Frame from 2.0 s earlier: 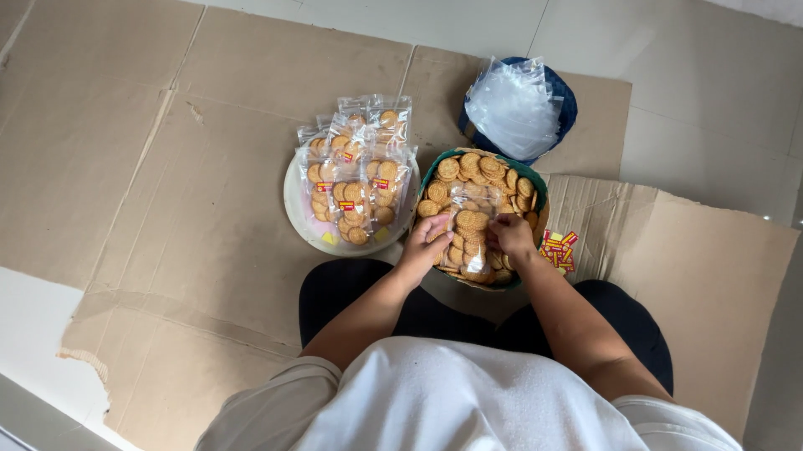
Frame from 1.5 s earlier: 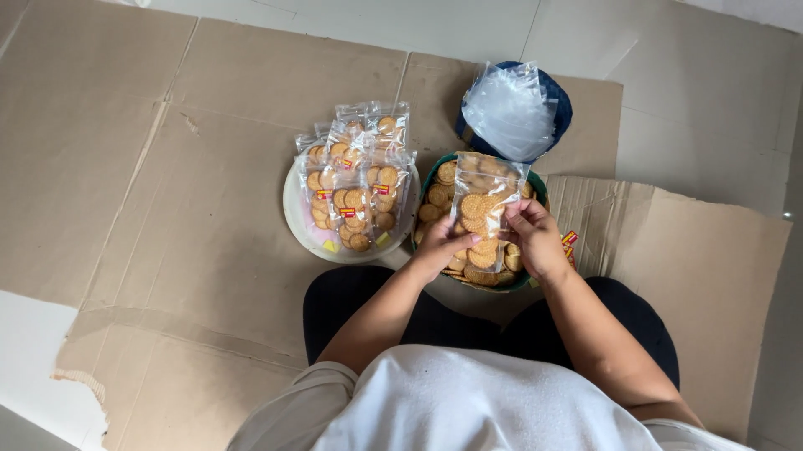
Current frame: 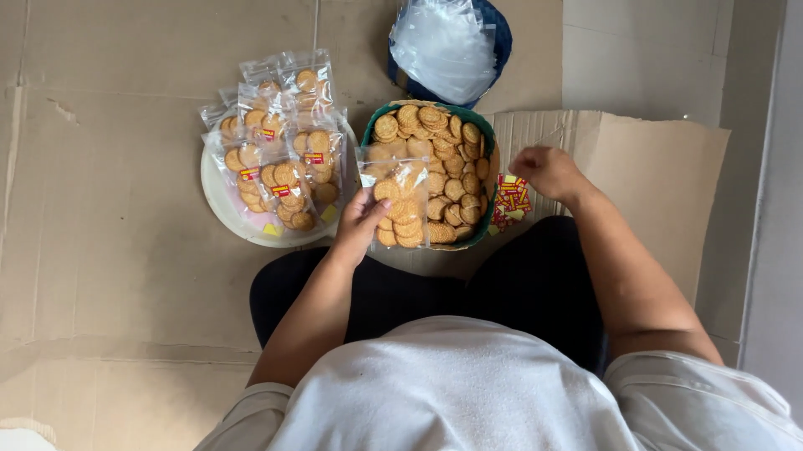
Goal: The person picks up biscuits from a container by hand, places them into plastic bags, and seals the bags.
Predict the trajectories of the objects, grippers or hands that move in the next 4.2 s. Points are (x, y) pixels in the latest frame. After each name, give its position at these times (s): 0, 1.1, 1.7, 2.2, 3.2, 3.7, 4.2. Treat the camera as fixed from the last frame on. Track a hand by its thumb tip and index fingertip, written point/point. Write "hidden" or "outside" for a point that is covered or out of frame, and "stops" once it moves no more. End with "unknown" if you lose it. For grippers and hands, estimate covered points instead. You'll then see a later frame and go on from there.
left hand: (389, 203)/(388, 191) (395, 209)/(384, 187) (398, 209)/(391, 186) (391, 212)/(387, 185) (448, 256)/(446, 241) (433, 252)/(437, 252) (433, 252)/(435, 251)
right hand: (514, 172)/(515, 171) (498, 210)/(499, 195) (513, 189)/(525, 179) (533, 184)/(536, 182) (463, 227)/(462, 209) (453, 235)/(450, 223) (455, 233)/(449, 223)

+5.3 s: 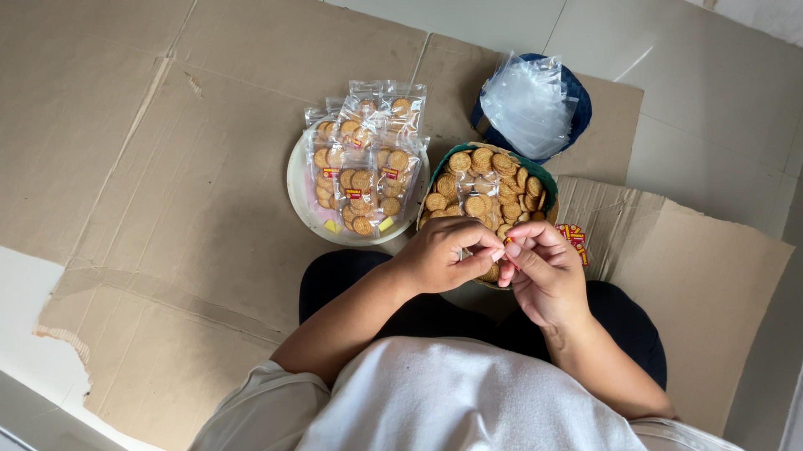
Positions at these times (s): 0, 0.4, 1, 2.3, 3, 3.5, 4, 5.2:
red and yellow sticker label: (507, 244) (508, 245) (509, 245) (514, 247) (514, 246) (517, 256) (526, 252) hidden
left hand: (496, 252)/(494, 255) (496, 251)/(497, 257) (497, 254)/(493, 259) (502, 255)/(496, 261) (493, 246)/(491, 251) (506, 248)/(515, 243) (513, 257)/(524, 249) (522, 256)/(535, 254)
right hand: (514, 246)/(513, 232) (516, 247)/(515, 234) (515, 248)/(515, 235) (518, 250)/(521, 237) (518, 254)/(534, 228) (520, 263)/(538, 241) (522, 259)/(534, 252) (527, 260)/(542, 255)

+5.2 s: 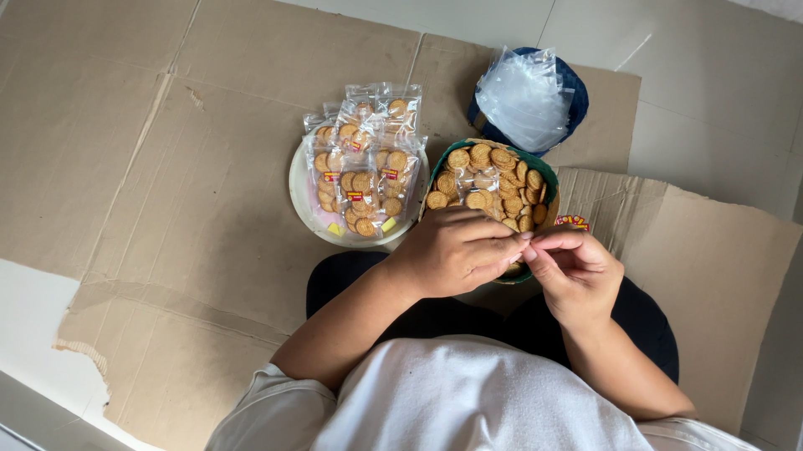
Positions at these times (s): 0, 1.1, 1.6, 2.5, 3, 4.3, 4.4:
left hand: (514, 251)/(527, 248) (502, 252)/(504, 258) (501, 255)/(497, 263) (500, 257)/(495, 265) stops
right hand: (524, 254)/(538, 248) (520, 253)/(520, 254) stops

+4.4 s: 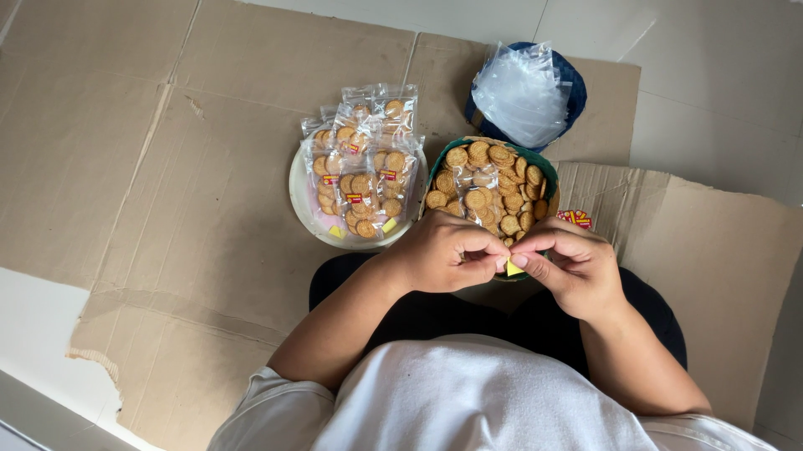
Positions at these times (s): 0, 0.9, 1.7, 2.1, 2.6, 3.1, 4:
red and yellow sticker label: (512, 264) (513, 265) (511, 262) (503, 249) (443, 233) (338, 268) (470, 285)
yellow sticker backing paper: (513, 268) (514, 269) (513, 265) (489, 250) (467, 235) (408, 219) (381, 211)
left hand: (496, 258)/(496, 268) (498, 259)/(496, 266) (497, 252)/(490, 263) (492, 239)/(482, 255) (426, 238)/(428, 238) (323, 278)/(325, 273) (456, 285)/(454, 281)
right hand: (517, 259)/(518, 256) (516, 259)/(518, 256) (514, 256)/(518, 252) (503, 249)/(509, 245) (486, 236)/(487, 250) (419, 221)/(420, 220) (477, 277)/(475, 280)

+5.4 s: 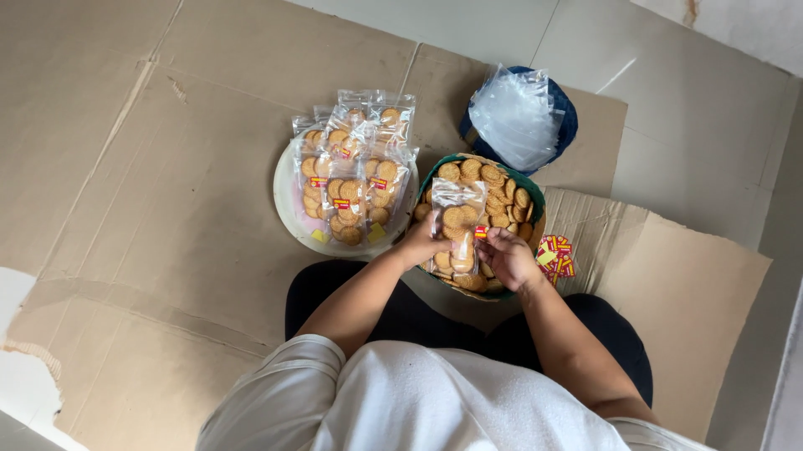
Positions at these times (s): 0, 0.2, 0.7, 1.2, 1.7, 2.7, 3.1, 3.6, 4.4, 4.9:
clear zip bag of biscuits: (457, 225) (456, 227) (451, 235) (456, 271) (448, 248) (452, 247) (453, 249) (452, 259) (454, 290) (456, 291)
red and yellow sticker label: (481, 232) (482, 236) (484, 239) (483, 248) (455, 248) (448, 245) (448, 248) (461, 250) (471, 273) (470, 275)
left hand: (458, 247)/(444, 212) (468, 241)/(446, 201) (457, 245)/(448, 217) (461, 285)/(456, 248) (453, 269)/(442, 230) (451, 257)/(449, 240) (453, 261)/(451, 242) (456, 268)/(449, 235) (453, 285)/(465, 263) (453, 287)/(467, 264)
right hand: (489, 230)/(489, 234) (491, 233)/(492, 240) (497, 237)/(498, 241) (494, 241)/(498, 248) (466, 247)/(468, 252) (457, 247)/(465, 246) (458, 248)/(466, 248) (477, 253)/(478, 254) (465, 262)/(462, 262) (461, 262)/(461, 261)

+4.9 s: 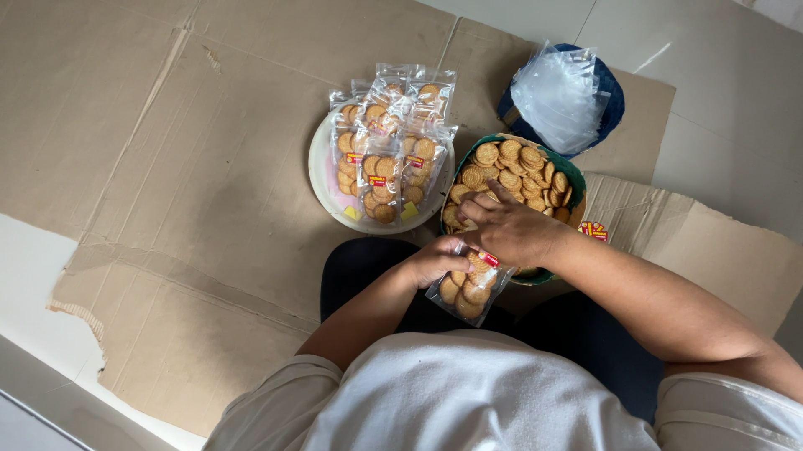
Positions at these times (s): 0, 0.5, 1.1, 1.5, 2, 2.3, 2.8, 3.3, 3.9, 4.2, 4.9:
clear zip bag of biscuits: (472, 276) (474, 266) (486, 247) (484, 216) (489, 226) (481, 215) (483, 220) (487, 220) stops
red and yellow sticker label: (489, 259) (487, 250) (506, 229) (525, 218) (501, 216) (489, 215) (524, 207) (492, 225) (489, 222) (490, 220) (486, 227)
left hand: (470, 271)/(484, 248) (481, 261)/(488, 237) (493, 239)/(503, 211) (485, 221)/(470, 166) (500, 239)/(496, 230) (478, 213)/(476, 204) (482, 221)/(461, 156) (481, 245)/(447, 155) (497, 232)/(449, 154) (507, 237)/(458, 159) (484, 236)/(449, 166)
right hand: (480, 246)/(480, 245) (484, 236)/(480, 232) (517, 216)/(505, 211) (528, 228)/(531, 218) (508, 232)/(512, 226) (497, 235)/(510, 214) (533, 210)/(534, 218) (502, 225)/(511, 224) (500, 224)/(511, 223) (502, 223)/(513, 223) (498, 231)/(534, 197)

